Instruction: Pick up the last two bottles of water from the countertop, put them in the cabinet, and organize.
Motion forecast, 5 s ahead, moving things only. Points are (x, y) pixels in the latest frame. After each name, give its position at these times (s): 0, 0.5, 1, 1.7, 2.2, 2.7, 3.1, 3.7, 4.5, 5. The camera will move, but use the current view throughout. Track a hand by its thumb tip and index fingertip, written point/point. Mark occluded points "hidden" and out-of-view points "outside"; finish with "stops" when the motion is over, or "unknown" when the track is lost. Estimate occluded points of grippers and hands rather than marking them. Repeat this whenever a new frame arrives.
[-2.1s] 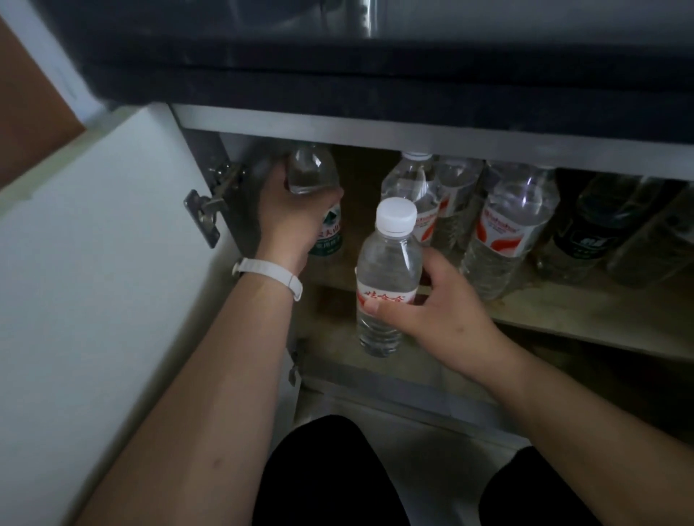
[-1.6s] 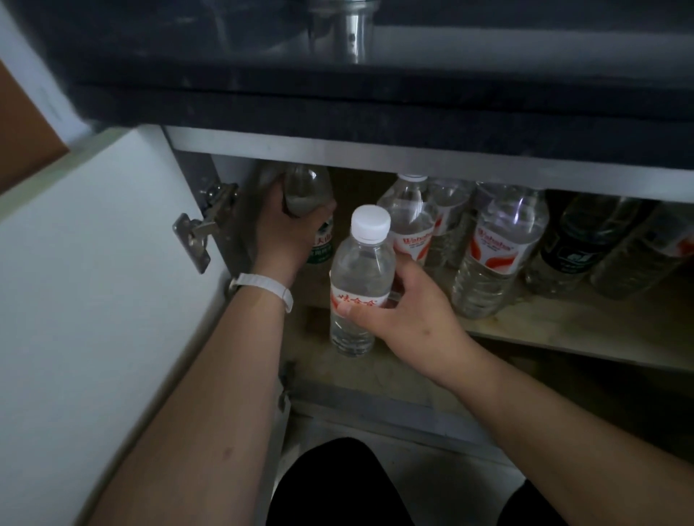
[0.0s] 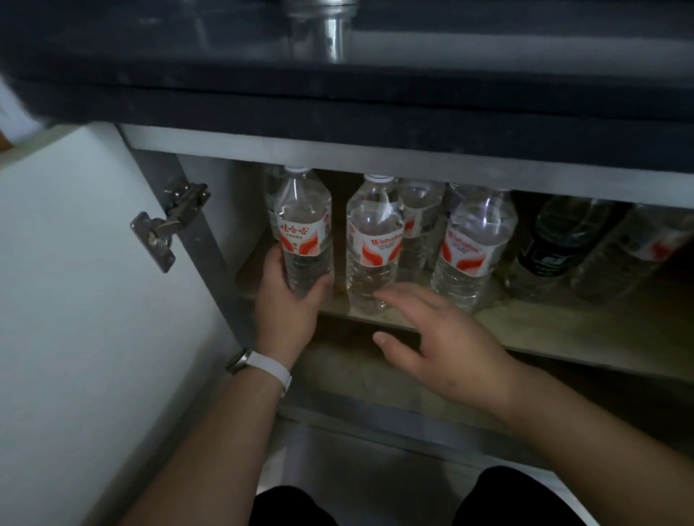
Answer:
water bottle with dark green label: (555, 249) (555, 249) (555, 249) (549, 234) (599, 251) (681, 271) outside outside outside outside
water bottle with red and white label: (634, 252) (634, 252) (634, 252) (625, 238) (665, 257) outside outside outside outside outside
left hand: (331, 276)/(298, 236) (362, 325)/(340, 286) (537, 372)/(532, 324) (579, 276)/(526, 242) (621, 306)/(582, 262) outside/(664, 285) outside/(671, 286) outside/(680, 290) (406, 316)/(388, 295) (400, 285)/(364, 257)
right hand: (376, 334)/(369, 287) (494, 348)/(487, 309) (633, 344)/(637, 301) (588, 274)/(619, 250) (632, 300)/(667, 276) outside outside outside (486, 317)/(517, 274) (434, 285)/(483, 253)

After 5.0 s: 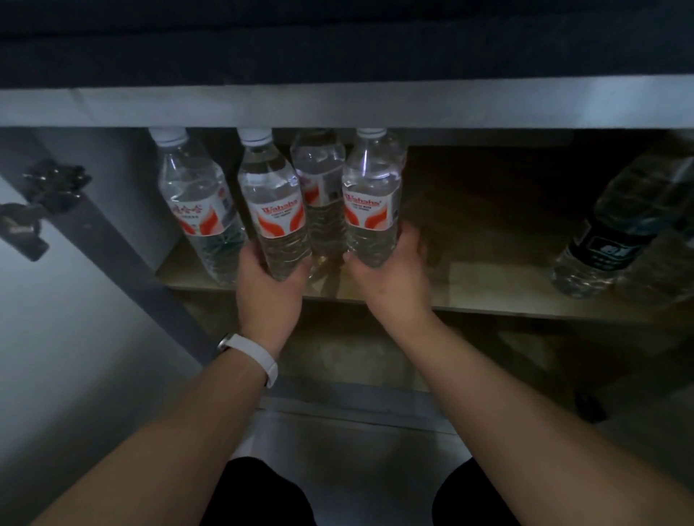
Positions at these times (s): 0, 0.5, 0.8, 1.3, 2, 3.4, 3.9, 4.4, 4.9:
water bottle with red and white label: (274, 206) (289, 208) (347, 212) (469, 201) (468, 204) (476, 203) stops
water bottle with red and white label: (371, 201) (415, 206) (492, 210) (535, 209) stops
water bottle with red and white label: (397, 157) (397, 157) (397, 157) (397, 157) (397, 157) (382, 177) (391, 195) stops
left hand: (312, 256)/(275, 230) (316, 263)/(287, 236) (366, 269)/(339, 239) (472, 258)/(450, 223) (473, 259)/(450, 219) (346, 219)/(316, 195) (345, 236)/(315, 209) (350, 254)/(310, 222) (349, 256)/(319, 232)
right hand: (344, 251)/(394, 215) (392, 253)/(428, 226) (460, 257)/(496, 229) (495, 255)/(533, 221) (494, 251)/(530, 219) (348, 221)/(380, 190) (357, 250)/(397, 226) (360, 259)/(399, 230) (364, 259)/(401, 229)

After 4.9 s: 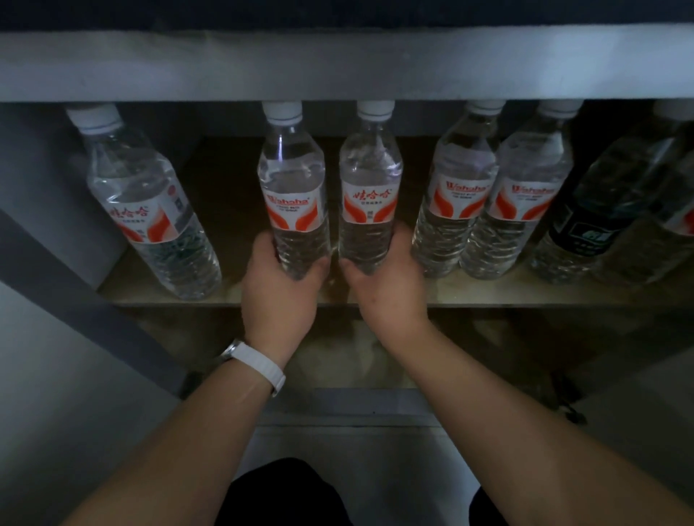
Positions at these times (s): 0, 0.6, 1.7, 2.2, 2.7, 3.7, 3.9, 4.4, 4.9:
green-capped water bottle with green and white label: hidden hidden hidden (112, 183) (112, 183) (159, 198) (163, 201) (141, 204) (141, 204)
water bottle with red and white label: (152, 209) (152, 209) (152, 209) (171, 204) (222, 196) (211, 199) stops
water bottle with red and white label: (293, 195) (306, 192) stops
water bottle with red and white label: (370, 193) (374, 190) (319, 188) stops
left hand: (327, 257)/(292, 232) (336, 251)/(297, 224) (181, 271)/(135, 250) (207, 255)/(176, 227) (246, 242)/(230, 223) (192, 245)/(178, 218) (191, 246)/(173, 216) (254, 330)/(240, 281) (264, 378)/(257, 307)
right hand: (343, 259)/(380, 224) (344, 251)/(381, 220) (224, 294)/(240, 246) (203, 273)/(216, 233) (252, 279)/(267, 233) (249, 284)/(266, 232) (249, 289)/(265, 235) (296, 318)/(304, 283) (378, 358)/(400, 324)

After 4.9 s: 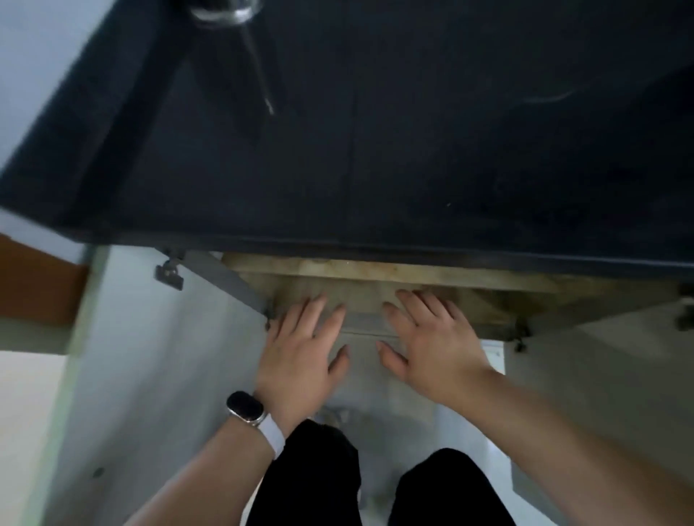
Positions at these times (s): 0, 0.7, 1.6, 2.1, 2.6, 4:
pale green left cabinet door: (146, 374) (146, 374) (146, 374) (179, 405) (198, 419) (274, 271)
pale green right cabinet door: (607, 380) (607, 380) (607, 380) (619, 394) (591, 401) (627, 293)
left hand: (343, 347)/(335, 311) outside/(409, 498) outside outside outside (405, 299)/(386, 231)
right hand: (385, 346)/(399, 322) outside/(651, 502) outside outside outside (477, 311)/(498, 223)

